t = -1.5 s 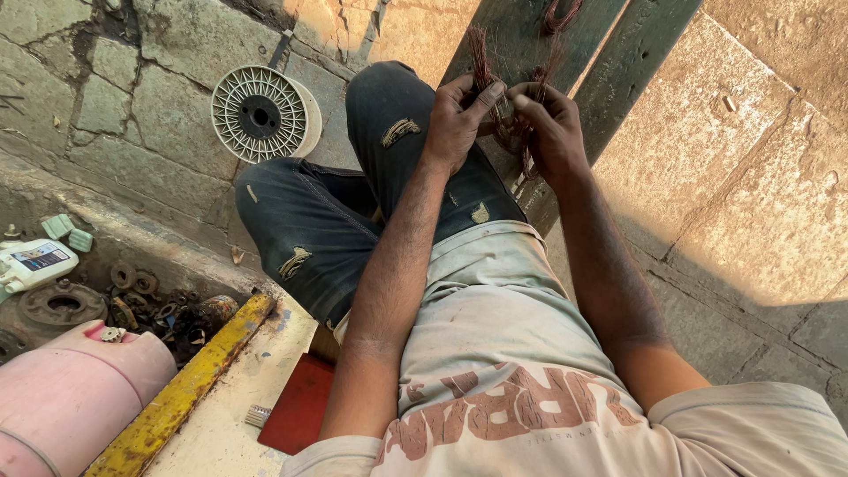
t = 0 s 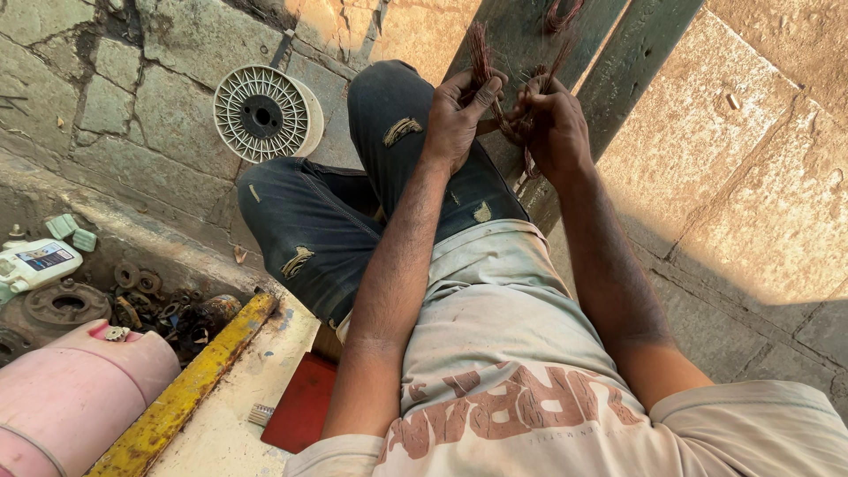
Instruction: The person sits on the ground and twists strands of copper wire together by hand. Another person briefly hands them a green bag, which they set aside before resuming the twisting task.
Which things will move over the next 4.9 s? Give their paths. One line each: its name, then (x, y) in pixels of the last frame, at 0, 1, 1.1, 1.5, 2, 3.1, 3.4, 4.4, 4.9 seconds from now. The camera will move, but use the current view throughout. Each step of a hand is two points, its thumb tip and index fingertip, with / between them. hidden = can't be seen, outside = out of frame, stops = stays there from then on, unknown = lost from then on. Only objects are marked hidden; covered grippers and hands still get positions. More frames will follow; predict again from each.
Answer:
right hand: (534, 99)/(532, 94) (523, 99)/(522, 96) (528, 99)/(526, 96) (522, 103)/(520, 100) (519, 102)/(517, 97) (541, 94)/(539, 84) (516, 107)/(516, 101) (517, 102)/(515, 99) (526, 97)/(526, 93)

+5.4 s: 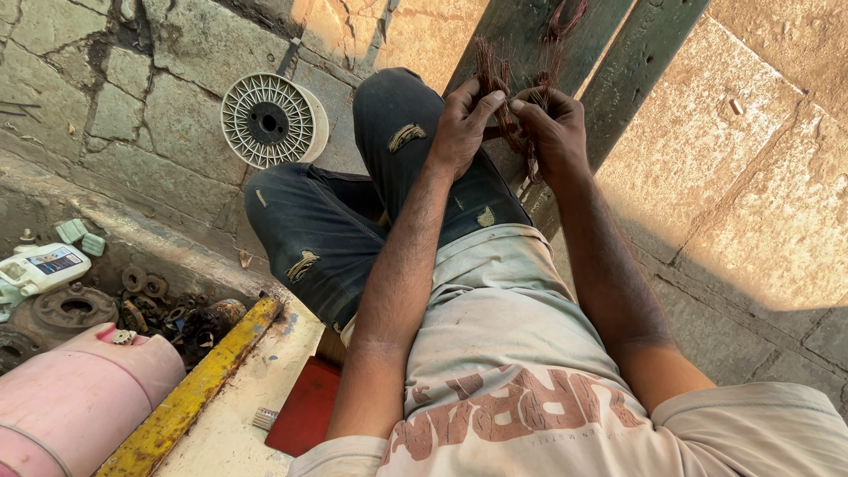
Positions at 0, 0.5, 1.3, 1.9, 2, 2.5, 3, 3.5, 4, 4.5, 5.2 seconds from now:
right hand: (518, 105)/(519, 102) (531, 96)/(529, 93) (522, 103)/(522, 99) (527, 102)/(525, 100) (533, 101)/(528, 97) (519, 108)/(519, 107) (532, 101)/(528, 98) (514, 104)/(515, 101) (536, 97)/(530, 92) (513, 109)/(515, 105) (527, 101)/(519, 99)

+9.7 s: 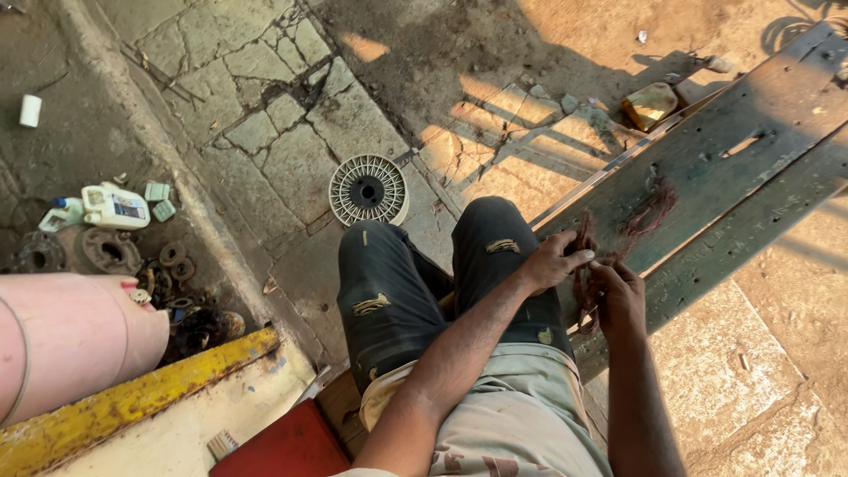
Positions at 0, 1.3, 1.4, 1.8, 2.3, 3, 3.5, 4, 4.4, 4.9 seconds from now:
left hand: (593, 253)/(590, 253) (583, 249)/(587, 246) (583, 250)/(587, 248) (583, 251)/(587, 247) (588, 260)/(590, 251) (589, 260)/(591, 252) (586, 256)/(588, 251) (586, 255)/(587, 249) (573, 240)/(576, 239) (564, 233)/(569, 237)

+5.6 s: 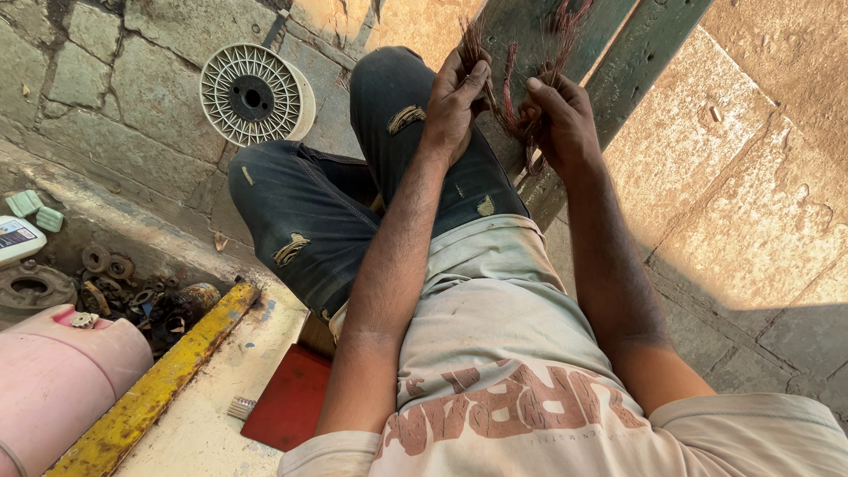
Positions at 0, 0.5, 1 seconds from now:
right hand: (532, 86)/(532, 90) (509, 103)/(512, 101) (533, 88)/(530, 88)

